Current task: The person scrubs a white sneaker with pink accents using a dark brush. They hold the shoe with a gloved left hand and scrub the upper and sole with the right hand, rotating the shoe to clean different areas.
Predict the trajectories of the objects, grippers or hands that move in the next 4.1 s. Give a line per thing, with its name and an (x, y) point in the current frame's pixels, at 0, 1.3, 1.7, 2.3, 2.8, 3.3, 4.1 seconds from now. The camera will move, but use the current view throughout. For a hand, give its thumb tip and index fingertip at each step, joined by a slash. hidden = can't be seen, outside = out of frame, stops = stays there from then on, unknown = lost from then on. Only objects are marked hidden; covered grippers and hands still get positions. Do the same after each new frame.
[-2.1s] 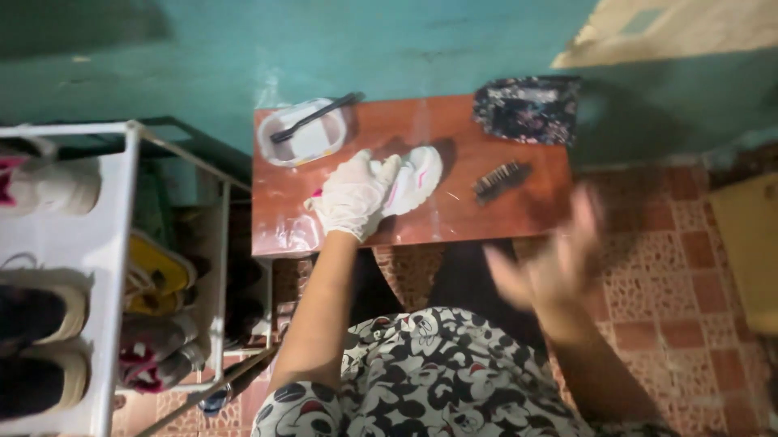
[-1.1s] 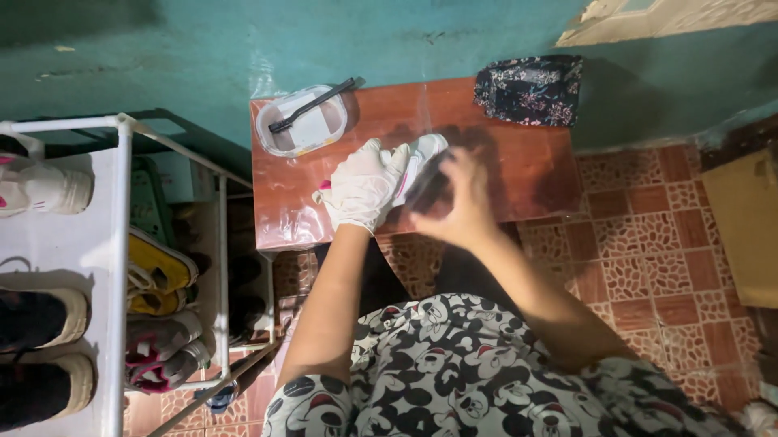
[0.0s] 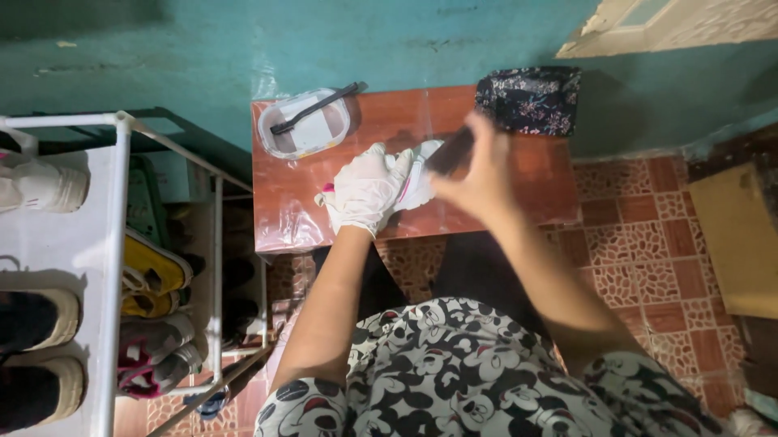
dark scrubbing brush: (451, 151) (422, 180) (457, 166) (456, 178) (445, 192) (435, 199) (448, 170)
right hand: (429, 188)/(462, 124) (414, 206)/(426, 134) (436, 203)/(462, 146) (435, 219)/(466, 165) (428, 224)/(466, 165) (421, 225)/(461, 166) (418, 202)/(458, 153)

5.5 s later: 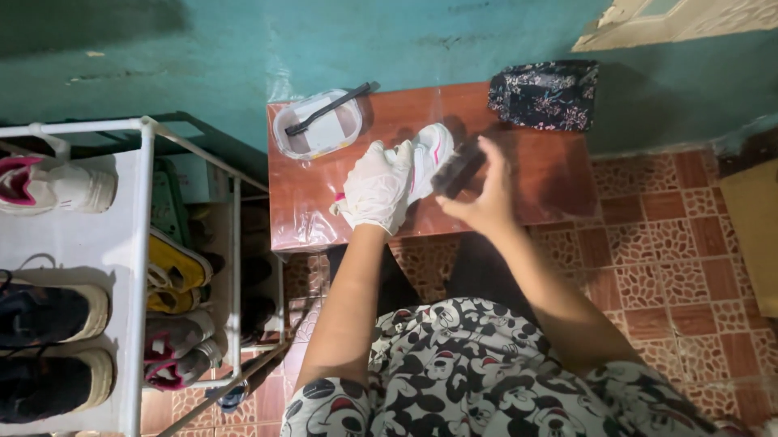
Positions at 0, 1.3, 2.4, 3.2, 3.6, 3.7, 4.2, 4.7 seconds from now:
white sneaker with pink accents: (401, 176) (402, 177) (400, 180) (404, 177) (404, 179) (405, 179) (413, 186) (422, 209)
dark scrubbing brush: (458, 169) (445, 160) (434, 171) (464, 169) (489, 162) (503, 152) (460, 185) (493, 172)
left hand: (406, 148)/(390, 162) (411, 150)/(394, 164) (413, 151)/(397, 167) (412, 150)/(395, 164) (409, 149)/(391, 163) (412, 150)/(392, 162) (425, 164)/(407, 179) (445, 191)/(427, 204)
right hand: (439, 209)/(474, 150) (438, 191)/(475, 119) (423, 196)/(451, 132) (438, 207)/(481, 152) (468, 186)/(533, 142) (487, 173)/(553, 140) (449, 215)/(494, 152) (481, 198)/(541, 145)

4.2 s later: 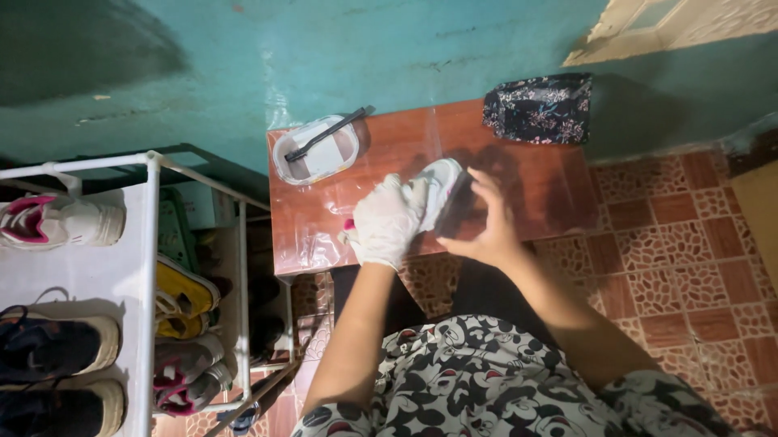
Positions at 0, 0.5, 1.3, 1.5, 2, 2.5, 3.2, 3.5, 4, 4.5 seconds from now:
white sneaker with pink accents: (408, 206) (418, 228) (411, 235) (410, 237) (408, 235) (391, 248) stops
dark scrubbing brush: (455, 204) (488, 187) (459, 182) (451, 173) (401, 146) (322, 135) (314, 133) (312, 147) (322, 124) (337, 130)
left hand: (419, 184)/(402, 199) (440, 210)/(423, 223) (444, 226)/(428, 231) (438, 228)/(428, 234) (436, 228)/(419, 232) (407, 222)/(408, 226) (405, 226)/(407, 227) (407, 226)/(408, 226) (410, 227)/(413, 225) (413, 227)/(413, 232)
right hand: (445, 233)/(487, 170) (477, 214)/(534, 159) (446, 204)/(478, 137) (429, 203)/(461, 131) (395, 141)/(402, 107) (306, 158)/(320, 101) (303, 151)/(312, 92) (308, 165)/(305, 109) (304, 140)/(330, 83) (321, 144)/(348, 89)

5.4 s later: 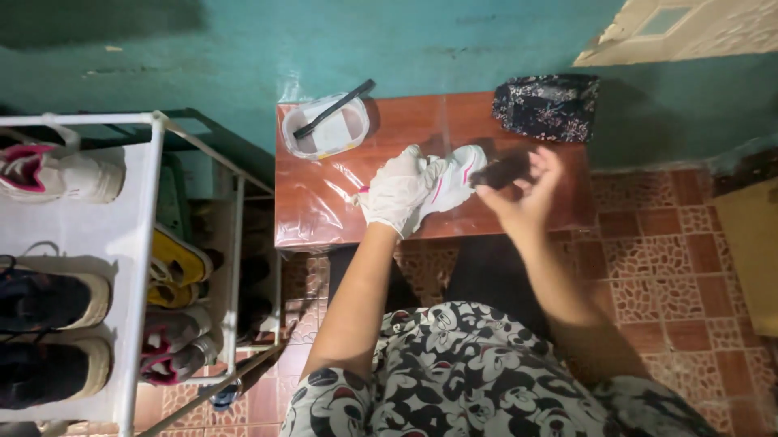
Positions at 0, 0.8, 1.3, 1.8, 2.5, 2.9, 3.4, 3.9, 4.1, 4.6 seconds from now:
dark scrubbing brush: (501, 170) (455, 199) (498, 150) (496, 153) (488, 184) (485, 189) (492, 173) (498, 158) (498, 155) (494, 168)
right hand: (475, 188)/(542, 148) (442, 211)/(473, 171) (469, 190)/(506, 133) (474, 182)/(514, 130) (468, 217)/(509, 176) (466, 220)/(507, 174) (489, 209)/(505, 139) (492, 200)/(508, 136) (488, 197)/(505, 134) (490, 207)/(500, 131)

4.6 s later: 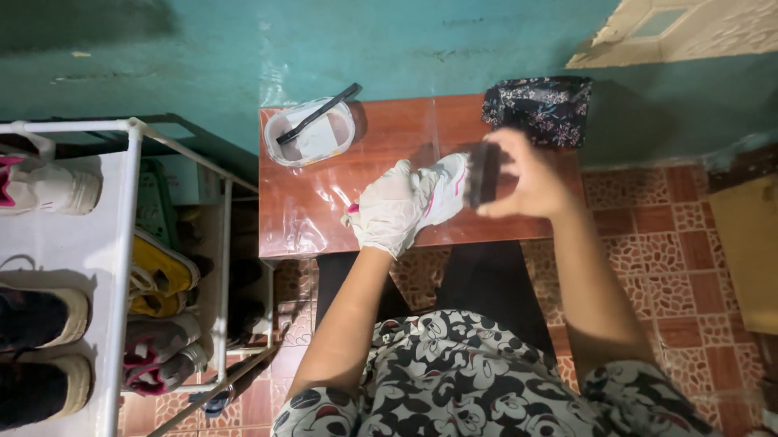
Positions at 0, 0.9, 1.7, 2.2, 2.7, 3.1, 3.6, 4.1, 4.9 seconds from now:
white sneaker with pink accents: (415, 198) (420, 205) (423, 223) (418, 220) (420, 219) (423, 220) (425, 197) stops
dark scrubbing brush: (483, 175) (481, 159) (485, 180) (467, 177) (454, 163) (542, 163) (488, 170) (468, 197) (465, 210)
left hand: (425, 178)/(409, 186) (426, 189)/(420, 193) (450, 204)/(434, 215) (453, 202)/(435, 214) (450, 209)/(435, 214) (431, 219)/(426, 223) (416, 183)/(399, 181) (436, 191)/(419, 188) (431, 186)/(415, 184)
right hand: (479, 215)/(488, 136) (481, 208)/(483, 129) (484, 230)/(478, 157) (476, 216)/(454, 154) (465, 199)/(447, 131) (567, 159)/(569, 130) (472, 197)/(522, 142) (451, 222)/(487, 167) (453, 238)/(495, 188)

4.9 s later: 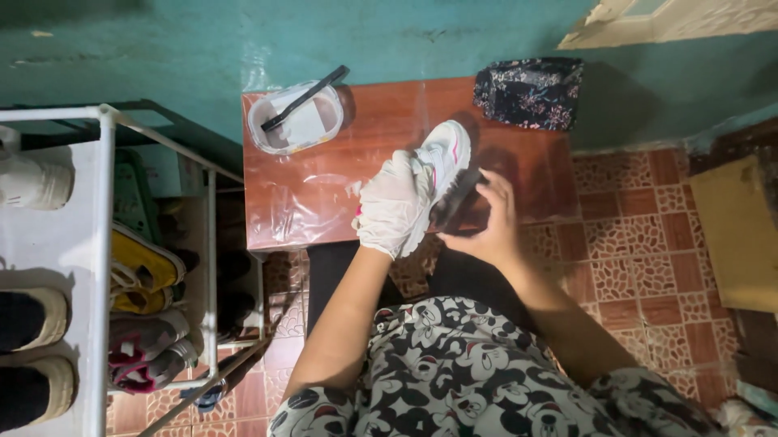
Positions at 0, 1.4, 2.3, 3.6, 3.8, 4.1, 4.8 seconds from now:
dark scrubbing brush: (457, 200) (474, 153) (467, 190) (464, 194) (450, 212) stops
right hand: (446, 228)/(487, 177) (465, 194)/(482, 120) (446, 218)/(486, 188) (442, 221)/(488, 192) (435, 236)/(479, 200) (429, 241)/(473, 201) (428, 257)/(467, 203)

